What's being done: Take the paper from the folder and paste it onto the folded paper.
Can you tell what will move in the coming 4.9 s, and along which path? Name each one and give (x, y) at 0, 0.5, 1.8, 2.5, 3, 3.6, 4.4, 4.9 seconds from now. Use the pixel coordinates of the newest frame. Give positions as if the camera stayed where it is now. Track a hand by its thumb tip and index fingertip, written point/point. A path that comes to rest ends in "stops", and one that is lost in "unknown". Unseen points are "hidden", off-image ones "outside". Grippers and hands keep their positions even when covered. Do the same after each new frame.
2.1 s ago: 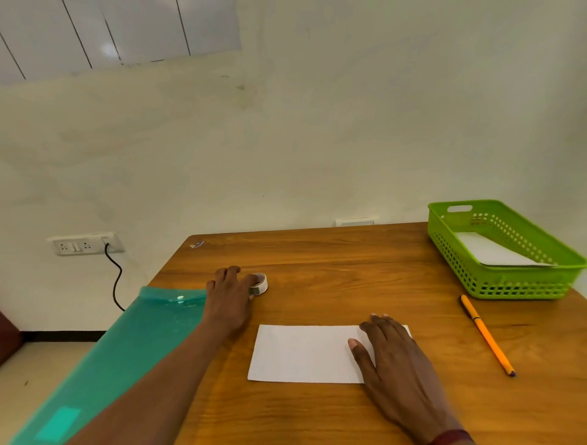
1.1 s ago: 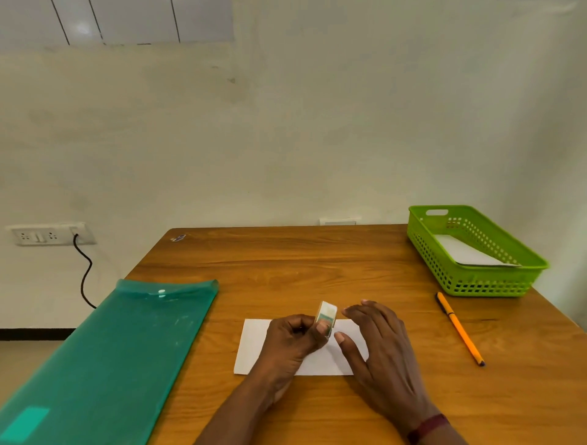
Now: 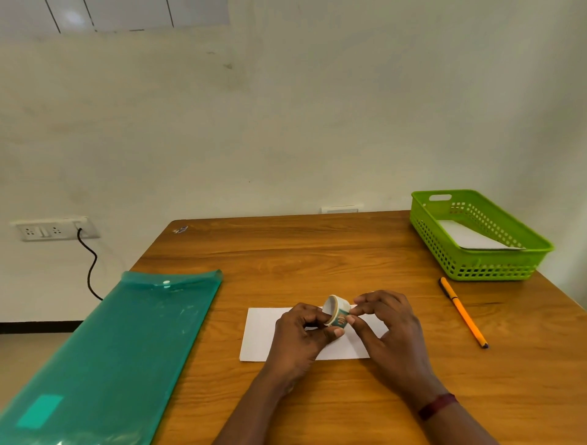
left hand: (342, 325)/(338, 315) (342, 327)/(337, 316) (343, 325)/(339, 317) (341, 326)/(339, 317) (342, 321)/(338, 316) (340, 322)/(338, 318) (340, 322)/(339, 314) (333, 312)/(340, 323)
right hand: (350, 318)/(353, 311) (352, 317)/(353, 317) (349, 319)/(350, 319) (349, 316)/(353, 312) (347, 319)/(351, 316) (346, 323)/(348, 322) (356, 315)/(358, 304) (352, 315)/(352, 309)

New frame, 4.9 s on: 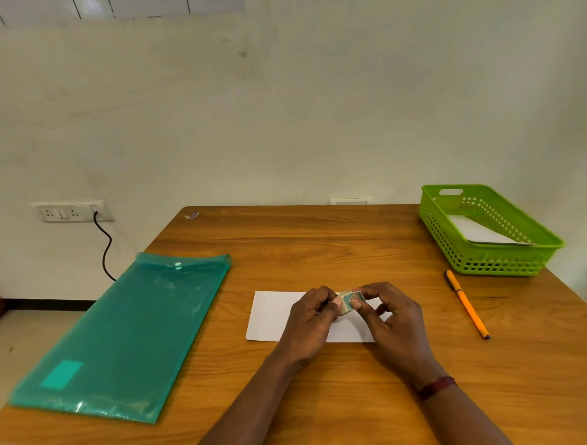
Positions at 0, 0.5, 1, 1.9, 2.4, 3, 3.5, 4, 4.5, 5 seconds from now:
small white tape roll: (344, 302) (343, 301) (342, 302) (319, 263) (253, 257) (248, 257) stops
small green paper stamp: (351, 301) (349, 301) (348, 303) (365, 285) (364, 289) (394, 299) stops
left hand: (337, 297)/(343, 308) (335, 295)/(343, 309) (334, 294)/(342, 307) (309, 263)/(311, 261) (244, 261)/(248, 246) (370, 305)/(371, 294) (387, 313)/(387, 292) (386, 320)/(388, 295) (386, 321)/(386, 302) (386, 321)/(387, 305)
right hand: (355, 301)/(356, 296) (357, 303)/(355, 299) (358, 304)/(355, 300) (373, 293)/(375, 279) (373, 290)/(372, 281) (402, 291)/(394, 289) (392, 292)/(384, 292) (389, 292)/(382, 291) (390, 292)/(383, 287) (405, 301)/(391, 304)

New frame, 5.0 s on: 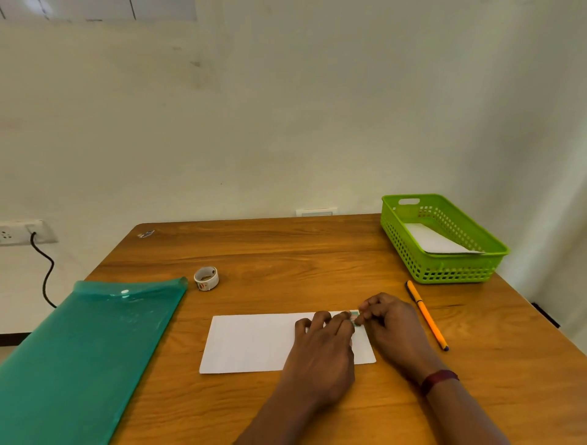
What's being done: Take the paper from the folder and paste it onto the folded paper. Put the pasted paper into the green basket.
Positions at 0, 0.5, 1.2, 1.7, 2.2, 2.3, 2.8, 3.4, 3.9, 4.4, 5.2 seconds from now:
white folded paper: (286, 341) (286, 341) (286, 341) (286, 341) (287, 343) (283, 344) (276, 349) (319, 281) (427, 234) (450, 219) (433, 232)
small green paper stamp: (355, 317) (354, 317) (353, 320) (353, 320) (351, 316) (345, 309) (309, 295) (299, 213) (388, 181) (409, 195) hidden
left hand: (350, 340)/(351, 322) (348, 337)/(349, 321) (341, 342)/(346, 323) (290, 317)/(294, 289) (247, 338)/(232, 305) (245, 334)/(229, 311) (250, 341)/(234, 354) (295, 297)/(293, 296) (436, 276)/(414, 255) (464, 242)/(430, 231) (439, 232)/(416, 219)
right hand: (369, 316)/(355, 319) (372, 334)/(359, 336) (374, 342)/(367, 342) (328, 367)/(319, 344) (268, 374)/(275, 329) (269, 373)/(275, 332) (271, 372)/(271, 342) (349, 313)/(342, 317) (478, 249)/(468, 271) (492, 217)/(487, 228) (454, 228)/(458, 238)

